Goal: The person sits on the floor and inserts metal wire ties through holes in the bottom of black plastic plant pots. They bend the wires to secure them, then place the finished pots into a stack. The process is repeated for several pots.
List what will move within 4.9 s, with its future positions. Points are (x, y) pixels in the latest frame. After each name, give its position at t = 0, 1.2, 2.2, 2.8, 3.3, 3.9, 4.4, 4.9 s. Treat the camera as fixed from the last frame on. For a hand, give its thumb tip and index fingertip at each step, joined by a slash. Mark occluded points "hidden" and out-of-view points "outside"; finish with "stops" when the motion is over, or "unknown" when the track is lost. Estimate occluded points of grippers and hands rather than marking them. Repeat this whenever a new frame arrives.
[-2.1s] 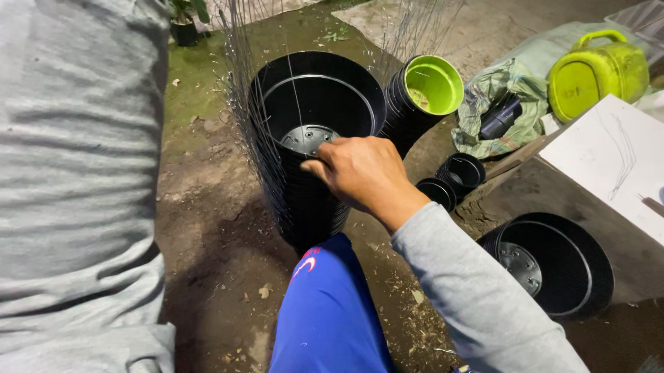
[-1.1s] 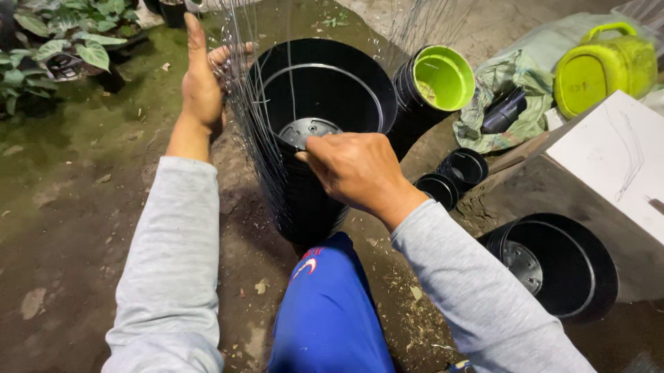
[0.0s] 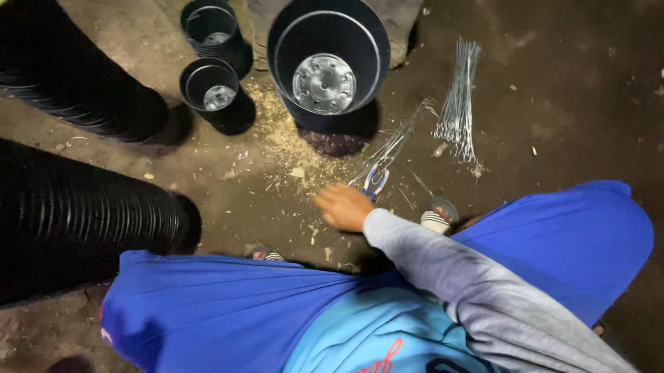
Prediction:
looped metal wire hanger: (399, 140) (386, 144) (368, 116) (379, 131) (378, 152) (381, 158) (399, 141) (377, 152)
right hand: (321, 214)/(311, 199) (348, 162)/(347, 153) (363, 114)/(360, 119) (378, 127)/(378, 134) (375, 145)/(374, 149) (378, 144)/(378, 153) (398, 118)/(393, 126) (378, 137)/(379, 143)

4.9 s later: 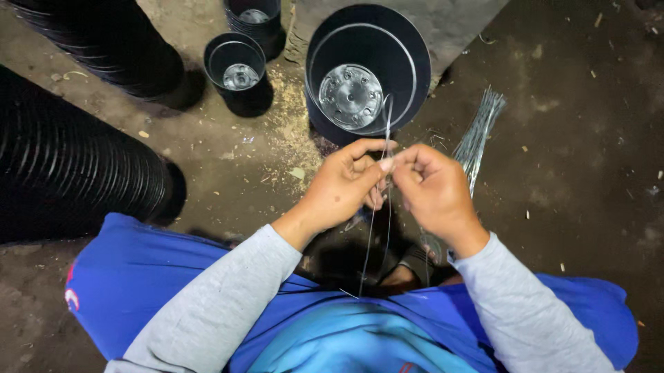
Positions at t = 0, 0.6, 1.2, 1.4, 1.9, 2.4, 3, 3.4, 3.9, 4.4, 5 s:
large black plastic pot: (366, 73) (366, 73) (366, 73) (366, 73) (366, 73) (362, 67) (363, 62) (360, 47) (361, 49) stops
looped metal wire hanger: (386, 176) (384, 164) (371, 168) (380, 165) (382, 101) (558, 45) (495, 4) outside outside outside outside
left hand: (385, 168)/(392, 153) (374, 157)/(382, 145) (368, 141)/(384, 144) (373, 131)/(387, 136) (378, 25)/(395, 20) (322, 84)/(328, 66) (358, 119)/(345, 112) (374, 103)/(377, 97) (376, 90)/(374, 85) (375, 92)/(374, 86) (372, 102)/(381, 88)
right hand: (394, 163)/(393, 168) (394, 167)/(391, 174) (381, 181)/(375, 183) (380, 188)/(374, 183) (376, 191)/(376, 184) (441, 139)/(436, 138) (430, 136)/(426, 137) (410, 128)/(411, 126) (396, 109)/(400, 109) (394, 113)/(398, 112) (400, 111)/(403, 111)

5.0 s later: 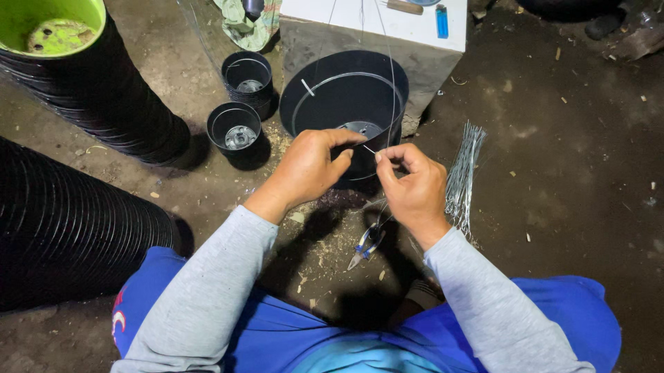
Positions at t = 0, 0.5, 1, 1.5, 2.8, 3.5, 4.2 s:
large black plastic pot: (345, 107) (346, 109) (348, 110) (357, 109) stops
looped metal wire hanger: (384, 50) (392, 53) (391, 54) (380, 61) (383, 56) (395, 61) (410, 54)
left hand: (353, 151)/(361, 138) (356, 151)/(360, 142) (361, 153)/(358, 144) (369, 167)/(367, 157) (368, 172)/(367, 165) (376, 163)/(375, 153) (381, 157)/(382, 148)
right hand: (380, 156)/(383, 156) (383, 156)/(386, 157) (384, 159)/(390, 161) (380, 164)/(388, 164) (372, 172)/(379, 164) (381, 172)/(384, 164) (374, 161)/(390, 160)

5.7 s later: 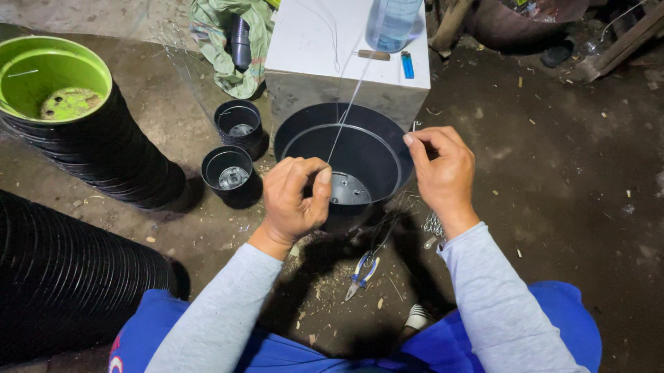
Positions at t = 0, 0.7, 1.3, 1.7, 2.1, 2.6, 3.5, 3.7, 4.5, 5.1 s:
large black plastic pot: (343, 161) (333, 154) (324, 149) (325, 156) (325, 155) (326, 155) (331, 158) (334, 159) (336, 149) (334, 144)
looped metal wire hanger: (358, 88) (341, 72) (357, 72) (350, 78) (339, 82) (341, 82) (340, 89) (344, 89) (340, 94) (340, 97)
left hand: (326, 167)/(323, 168) (292, 143)/(269, 133) (348, 184)/(339, 178) (330, 174)/(318, 171) (329, 173)/(316, 169) (332, 173)/(319, 170) (338, 179)/(324, 176) (340, 185)/(327, 181) (348, 197)/(355, 184) (354, 196)/(352, 190)
right hand: (410, 138)/(415, 133) (384, 160)/(390, 154) (423, 147)/(425, 138) (404, 155)/(403, 148) (378, 168)/(376, 161) (379, 167)/(377, 160) (371, 174)/(370, 166) (365, 177)/(371, 167) (359, 196)/(368, 187) (362, 200)/(366, 185)

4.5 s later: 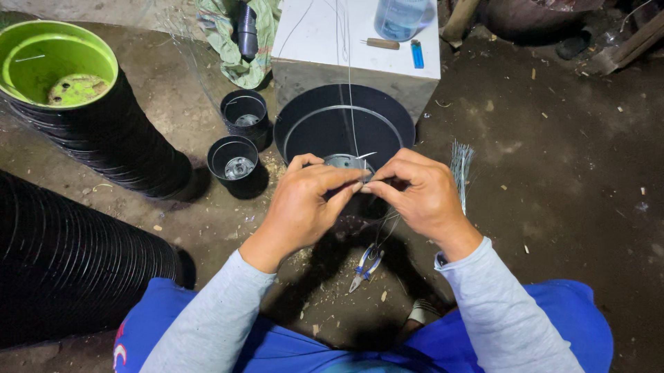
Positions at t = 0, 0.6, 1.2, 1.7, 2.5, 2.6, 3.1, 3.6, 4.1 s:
large black plastic pot: (344, 139) (343, 134) (348, 136) (344, 133) (345, 135) (346, 135) (341, 126) (263, 195) (199, 268)
looped metal wire hanger: (350, 83) (350, 86) (369, 83) (372, 82) (358, 77) (361, 77) (301, 93) (198, 170) (196, 192)
left hand: (356, 188)/(364, 175) (361, 188)/(360, 182) (371, 176)/(371, 165) (377, 161)/(372, 152) (365, 167)/(362, 161) (365, 172)/(363, 165) (234, 76)/(190, 33) (152, 106)/(171, 91) (139, 101)/(174, 93)
right hand: (367, 187)/(376, 178) (370, 192)/(375, 177) (378, 177)/(380, 172) (376, 185)/(383, 179) (366, 189)/(368, 174) (367, 190)/(367, 177) (359, 197)/(357, 187) (321, 259)/(314, 247) (356, 252)/(334, 218)

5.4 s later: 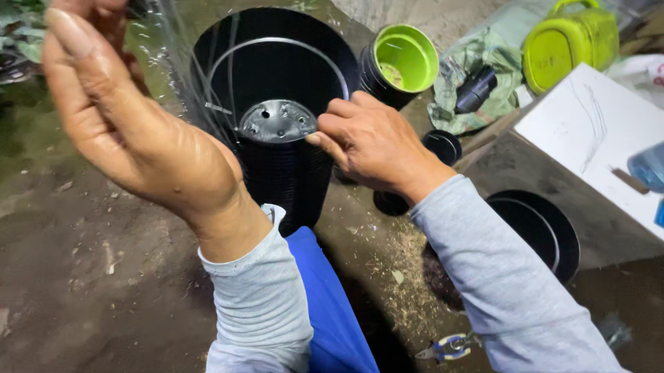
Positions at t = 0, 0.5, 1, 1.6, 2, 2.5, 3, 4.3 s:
looped metal wire hanger: hidden hidden (478, 341) (478, 341) (489, 346) outside outside (524, 344)
right hand: (312, 142)/(333, 139) (378, 251)/(384, 226) (436, 355)/(436, 362) (432, 347)/(438, 344) (503, 347)/(509, 342) outside outside (552, 355)/(548, 346)

